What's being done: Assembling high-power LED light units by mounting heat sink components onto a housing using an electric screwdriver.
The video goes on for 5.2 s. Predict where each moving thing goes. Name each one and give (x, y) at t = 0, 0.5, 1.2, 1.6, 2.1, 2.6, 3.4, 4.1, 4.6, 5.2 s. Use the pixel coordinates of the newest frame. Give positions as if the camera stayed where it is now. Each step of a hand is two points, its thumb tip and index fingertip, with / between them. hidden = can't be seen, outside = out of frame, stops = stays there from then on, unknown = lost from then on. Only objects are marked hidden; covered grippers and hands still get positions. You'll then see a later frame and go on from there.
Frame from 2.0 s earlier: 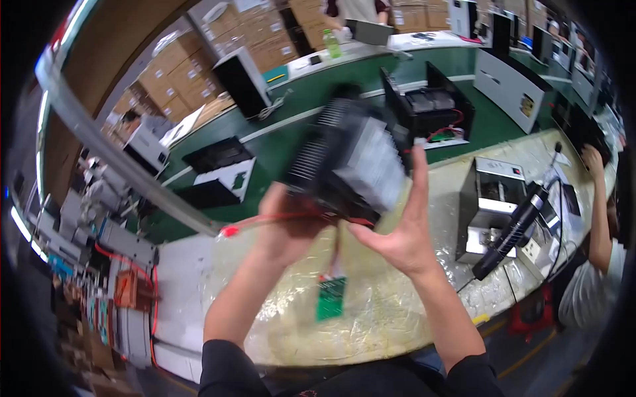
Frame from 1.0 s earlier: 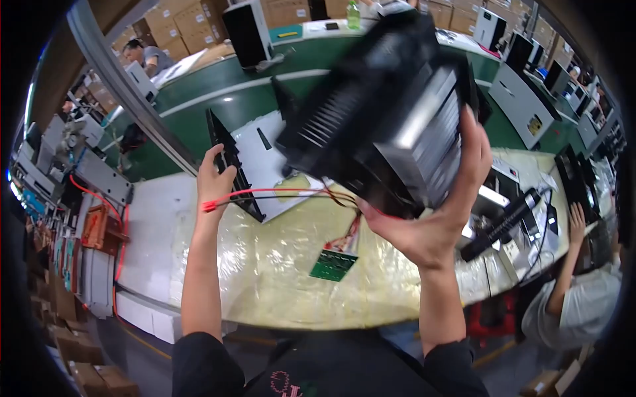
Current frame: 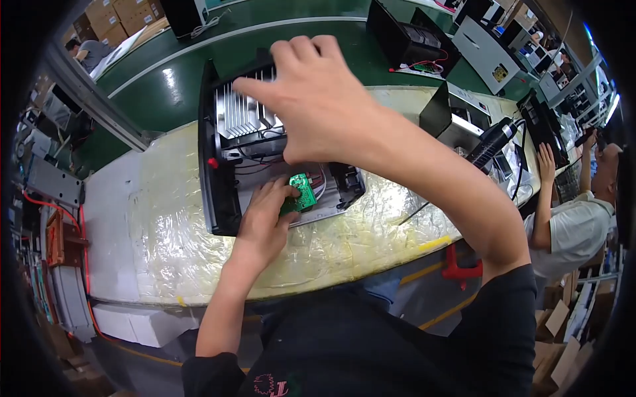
black finned heat sink module: (256, 114) (251, 139) (275, 119) stops
green circuit board: (299, 194) (296, 197) (292, 196) (306, 197) (315, 203) (320, 199) (312, 202) (316, 203) (322, 201) (312, 206)
black electric screwdriver: (491, 145) (491, 145) (491, 145) (537, 165) (572, 121) (545, 96) (580, 165) (432, 90) (402, 75) (612, 173)
left hand: (291, 217)/(291, 195) (283, 223)/(286, 202) (282, 227)/(290, 204) (291, 233)/(298, 209) (278, 238)/(284, 215) (284, 239)/(291, 217) (308, 232)/(318, 212) (318, 232)/(329, 212) (319, 227)/(330, 208) (296, 232)/(295, 212)
right hand: (293, 119)/(248, 83) (287, 157)/(239, 120) (518, 151)/(532, 145) (557, 176)/(565, 155) (585, 110)/(574, 70) (554, 100)/(556, 65) unknown

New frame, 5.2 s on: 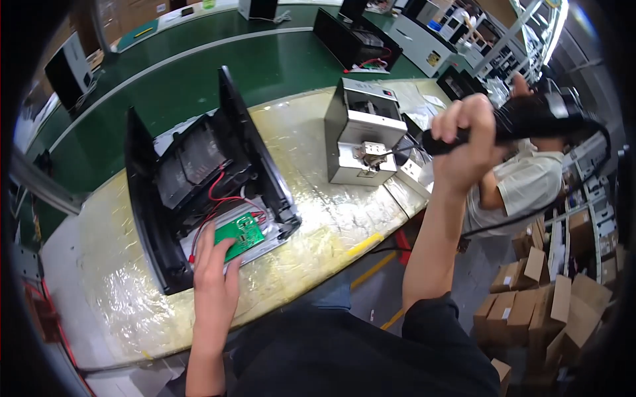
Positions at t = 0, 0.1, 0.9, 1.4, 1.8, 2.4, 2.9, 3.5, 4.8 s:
black electric screwdriver: (502, 123) (474, 108) (288, 119) (264, 115) (242, 113) (453, 99) (476, 94) (529, 148) (388, 85)
left hand: (237, 264)/(230, 245) (233, 275)/(222, 252) (276, 259)/(258, 230) (284, 256)/(263, 228) (280, 256)/(260, 227) (261, 280)/(242, 249) (245, 298)/(230, 265) (273, 283)/(253, 254) (321, 221)/(308, 190)
right hand: (480, 101)/(524, 76) (440, 95)/(476, 64) (268, 104)/(261, 93) (219, 136)/(263, 53) (218, 149)/(241, 83) (315, 134)/(312, 119) (430, 92)/(451, 58) (550, 127)/(533, 153) (340, 106)/(326, 94)

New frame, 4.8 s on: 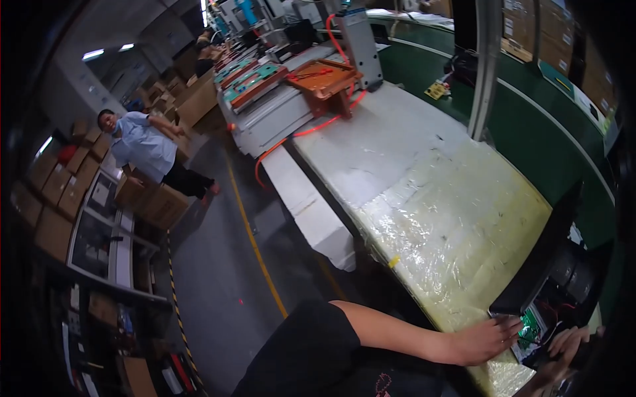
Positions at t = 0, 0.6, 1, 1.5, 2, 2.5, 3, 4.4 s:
black finned heat sink module: (571, 273) (571, 273) (533, 206) (527, 203) (527, 241) (523, 240) (545, 210) (595, 188)
black and white housing: (556, 278) (556, 278) (556, 278) (532, 231) (533, 234) (529, 230) (546, 215) (592, 196)
green circuit board: (528, 330) (528, 330) (528, 330) (528, 330) (528, 330) (528, 330) (526, 249) (583, 217)
left hand: (495, 353)/(517, 334) (479, 314)/(500, 300) (503, 221)/(549, 178) (497, 218)/(546, 172) (496, 248)/(554, 221) (488, 246)/(544, 223) (499, 208)/(514, 156) (496, 163)/(497, 168)

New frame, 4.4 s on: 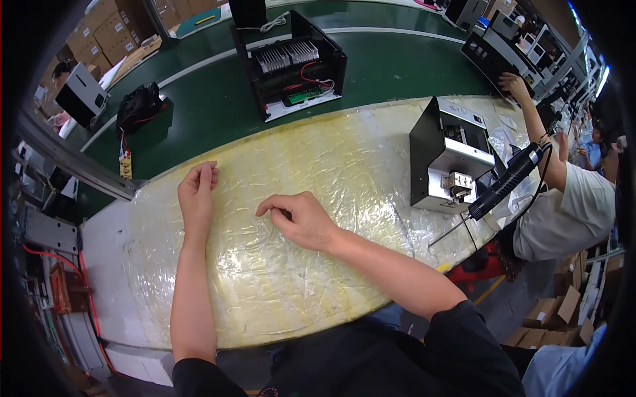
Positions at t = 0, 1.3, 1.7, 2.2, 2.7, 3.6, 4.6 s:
left hand: (208, 166)/(216, 164) (233, 156)/(241, 154) (197, 177)/(206, 176) (178, 185)/(182, 179) (178, 187)/(181, 181) (181, 190)/(185, 185) (203, 190)/(206, 184)
right hand: (274, 211)/(261, 211) (314, 153)/(300, 151) (250, 195)/(246, 198) (223, 206)/(221, 214) (222, 208)/(220, 213) (217, 209)/(228, 215) (234, 212)/(250, 221)

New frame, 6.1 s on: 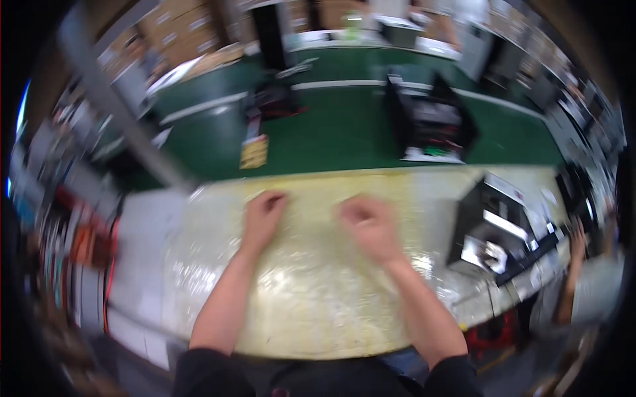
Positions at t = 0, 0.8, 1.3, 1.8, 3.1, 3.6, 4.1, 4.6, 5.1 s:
black finned heat sink module: (275, 99) (275, 99) (275, 99) (275, 99) (253, 70) (320, 93) (552, 175) (576, 193) (503, 117)
black and white housing: hidden (131, 146) (131, 146) (131, 146) (131, 146) (131, 146) (148, 139) (160, 138) (224, 146)
green circuit board: (254, 152) (254, 152) (254, 152) (254, 152) (263, 168) (258, 271) (491, 256) (518, 283) (441, 242)
left hand: (284, 200)/(285, 196) (312, 193)/(313, 188) (267, 193)/(270, 189) (273, 198)/(275, 194) (221, 64)/(234, 79) (294, 82)/(330, 98) (172, 143)/(162, 141) (170, 158)/(165, 158) (222, 171)/(219, 157)

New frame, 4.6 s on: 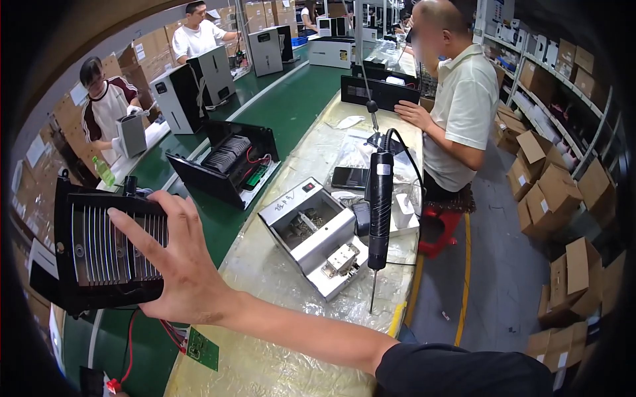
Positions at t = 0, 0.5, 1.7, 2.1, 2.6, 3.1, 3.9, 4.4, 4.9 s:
black electric screwdriver: (380, 208) (380, 208) (380, 208) (380, 208) (380, 208) (380, 208) (380, 208) (380, 208) (417, 145)
black finned heat sink module: (114, 246) (93, 262) hidden (161, 378) (183, 363) (180, 351) stops
black and white housing: (96, 383) (122, 348) (219, 354) (219, 354) (219, 354) (219, 354) (225, 334) (220, 336) (220, 336)
green circuit board: (203, 348) (188, 362) (235, 383) (255, 364) (266, 356) (274, 354) (282, 348) (280, 344) (273, 362)
left hand: (116, 391)/(115, 395) (140, 367)/(127, 360) (250, 387)/outside (275, 386)/(253, 374) (275, 378)/(260, 362) (284, 377)/(270, 359) (290, 368)/(278, 353) (289, 363)/(276, 351) (282, 380)/(267, 366)
right hand: (140, 293)/(113, 208) (124, 313)/(78, 240) (185, 371)/(74, 335) (207, 358)/(142, 353) (217, 346)/(168, 344) (222, 336)/(171, 329) (279, 317)/(253, 272) (363, 156)/(364, 141) (418, 99)/(396, 32)

